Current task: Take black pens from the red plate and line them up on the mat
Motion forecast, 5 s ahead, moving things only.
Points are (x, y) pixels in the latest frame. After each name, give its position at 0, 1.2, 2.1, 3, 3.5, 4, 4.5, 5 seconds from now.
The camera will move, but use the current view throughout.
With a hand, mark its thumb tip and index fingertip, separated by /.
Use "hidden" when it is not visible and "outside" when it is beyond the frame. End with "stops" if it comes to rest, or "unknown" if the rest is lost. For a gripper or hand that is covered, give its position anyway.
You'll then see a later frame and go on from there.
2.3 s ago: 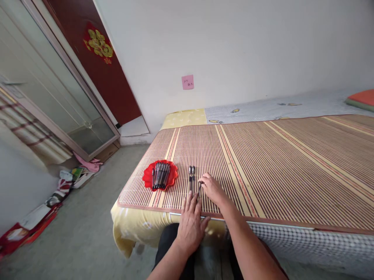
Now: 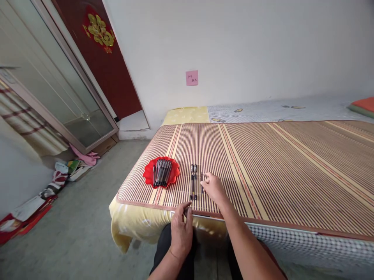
black pen: hidden hidden hidden hidden hidden (152, 176) (187, 243) (204, 247)
black pen cap: hidden hidden hidden hidden hidden hidden (188, 223) (209, 243)
left hand: (189, 208)/(190, 204) (189, 209)/(191, 206) (189, 210)/(193, 207) (148, 200)/(150, 198) unknown
right hand: (202, 182)/(202, 174) (200, 188)/(197, 182) (201, 189)/(197, 184) (210, 268)/(211, 267) (207, 259)/(210, 257) (208, 255)/(209, 253) (198, 239)/(197, 244) (202, 241)/(197, 239)

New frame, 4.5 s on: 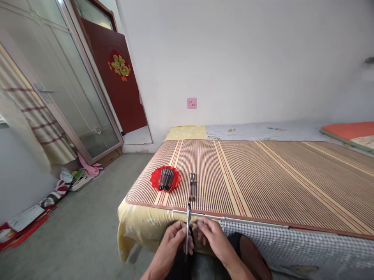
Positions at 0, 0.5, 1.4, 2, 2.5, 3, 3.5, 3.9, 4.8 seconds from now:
black pen: (188, 226) (201, 229) (183, 219) (184, 219) (185, 218) (185, 218) (183, 216) (194, 220) (197, 223)
black pen cap: (189, 207) (204, 221) (202, 175) (201, 178) (199, 178) stops
left hand: (187, 223)/(187, 233) (201, 236)/(200, 244) (182, 224)/(185, 228) (183, 224)/(185, 228) (184, 224)/(185, 229) (184, 224)/(186, 229) (184, 221)/(186, 227) (196, 225)/(193, 229) (198, 224)/(197, 232)
right hand: (196, 224)/(195, 233) (199, 222)/(195, 225) (201, 176)/(200, 174) (204, 183)/(200, 180) (200, 183)/(198, 176) (201, 183)/(197, 177) (198, 188)/(195, 187) (194, 207)/(194, 214) (198, 211)/(194, 216)

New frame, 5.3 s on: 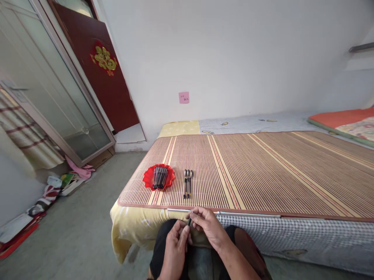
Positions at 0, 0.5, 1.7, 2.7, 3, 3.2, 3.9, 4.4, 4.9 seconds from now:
black pen: (189, 224) (189, 228) (189, 220) (196, 210) (194, 191) stops
left hand: (191, 224)/(190, 235) (189, 223)/(193, 237) (191, 217)/(194, 224) (186, 218)/(186, 212) (179, 223)/(182, 221) stops

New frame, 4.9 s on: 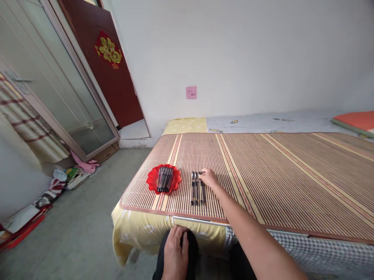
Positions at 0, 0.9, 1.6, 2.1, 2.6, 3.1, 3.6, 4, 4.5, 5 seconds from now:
right hand: (201, 176)/(199, 174) (206, 192)/(203, 187) (201, 194)/(198, 189) (208, 196)/(200, 187) (212, 207)/(203, 194) (207, 206)/(202, 196) (203, 204)/(198, 193) (201, 207)/(198, 195) (204, 205)/(199, 193) (211, 204)/(202, 195)

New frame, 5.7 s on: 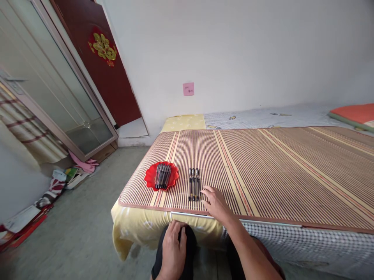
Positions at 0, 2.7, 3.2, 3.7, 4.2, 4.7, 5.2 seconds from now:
black pen: hidden (167, 178) (196, 230) (204, 233) (196, 240) (194, 238) (193, 238)
black pen cap: hidden hidden (200, 214) (208, 223) (232, 186) (209, 174) (209, 175)
left hand: (183, 228)/(188, 227) (169, 176)/(169, 182) (199, 231)/(199, 232) (208, 237)/(205, 243) (198, 247)/(194, 251) (194, 241)/(193, 242) (195, 239)/(195, 240)
right hand: (204, 200)/(199, 192) (202, 260)/(207, 256) (205, 215)/(199, 219) (205, 220)/(204, 223) (233, 184)/(230, 184) (207, 174)/(206, 171) (211, 180)/(208, 170)

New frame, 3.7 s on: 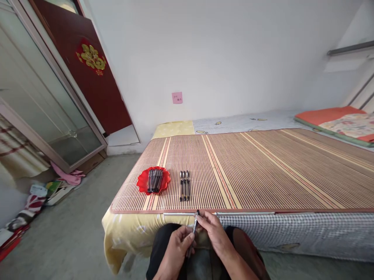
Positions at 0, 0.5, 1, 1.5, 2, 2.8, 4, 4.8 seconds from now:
black pen: (194, 227) (188, 235) (185, 234) (184, 234) (185, 233) (185, 232) (189, 236) (188, 236)
black pen cap: (196, 216) (217, 183) (198, 176) (199, 177) (191, 174) stops
left hand: (197, 229)/(195, 237) (189, 241)/(186, 247) (185, 236)/(185, 238) (186, 234)/(186, 236) (185, 234)/(186, 236) (186, 234)/(186, 235) (191, 239)/(189, 245) (187, 234)/(188, 244)
right hand: (194, 215)/(195, 219) (218, 182)/(216, 182) (197, 175)/(196, 173) (201, 181)/(197, 172) (194, 178)/(189, 171) (195, 177)/(190, 169) (189, 220)/(193, 226) (187, 224)/(188, 228)

